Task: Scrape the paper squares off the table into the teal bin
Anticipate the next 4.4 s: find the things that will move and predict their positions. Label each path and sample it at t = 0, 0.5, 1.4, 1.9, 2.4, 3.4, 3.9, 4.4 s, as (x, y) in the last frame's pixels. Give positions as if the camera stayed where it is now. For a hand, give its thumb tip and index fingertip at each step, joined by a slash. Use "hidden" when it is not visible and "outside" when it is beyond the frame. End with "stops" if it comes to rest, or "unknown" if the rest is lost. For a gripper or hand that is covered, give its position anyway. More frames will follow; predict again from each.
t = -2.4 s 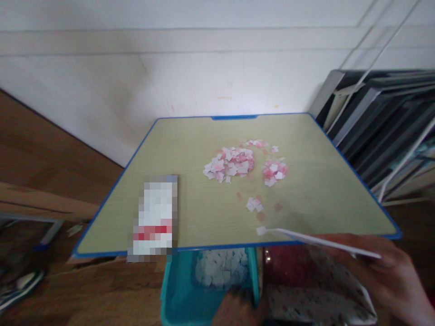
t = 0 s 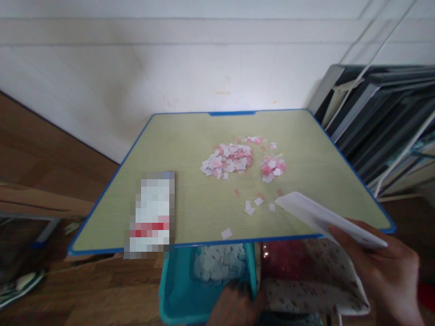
white plastic scraper: (330, 220) (326, 218) (327, 225) (327, 229) (326, 229) (326, 228) (326, 232) (341, 260)
white paper square: (272, 207) (274, 202) (269, 210) (269, 210) (269, 210) (273, 205) (274, 206) (277, 228)
right hand: (333, 231)/(329, 226) (328, 229)/(322, 224) (332, 236)/(320, 228) (333, 240)/(321, 234) (330, 239)/(320, 233) (331, 237)/(317, 227) (335, 243)/(317, 232) (342, 268)/(324, 254)

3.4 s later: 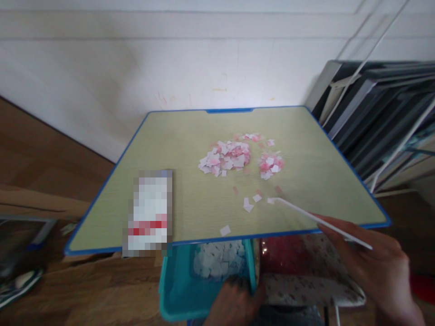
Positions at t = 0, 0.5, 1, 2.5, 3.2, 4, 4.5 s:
white plastic scraper: (323, 223) (323, 226) (337, 253) (284, 224) (252, 243) (244, 244) (246, 242)
white paper square: (225, 230) (225, 230) (225, 230) (225, 230) (216, 234) hidden hidden
white paper square: (271, 201) (272, 202) (275, 223) (234, 226) (219, 242) hidden hidden
white paper square: (248, 206) (248, 206) (248, 206) (236, 216) (217, 238) hidden hidden
white paper square: (257, 197) (257, 197) (257, 197) (243, 210) (220, 236) hidden hidden
right hand: (328, 231)/(314, 221) (332, 237)/(314, 227) (338, 261)/(321, 248) (291, 230)/(277, 227) (263, 245)/(245, 243) (260, 242)/(240, 244) (265, 241)/(242, 244)

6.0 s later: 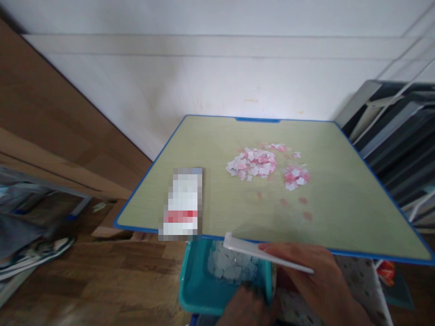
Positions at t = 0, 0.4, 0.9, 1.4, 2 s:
white plastic scraper: (266, 255) (264, 258) (245, 216) (309, 216) (326, 196)
right hand: (283, 255)/(263, 250) (281, 265)/(263, 259) (252, 223)/(244, 221) (308, 220)/(308, 225) (336, 203)/(337, 202)

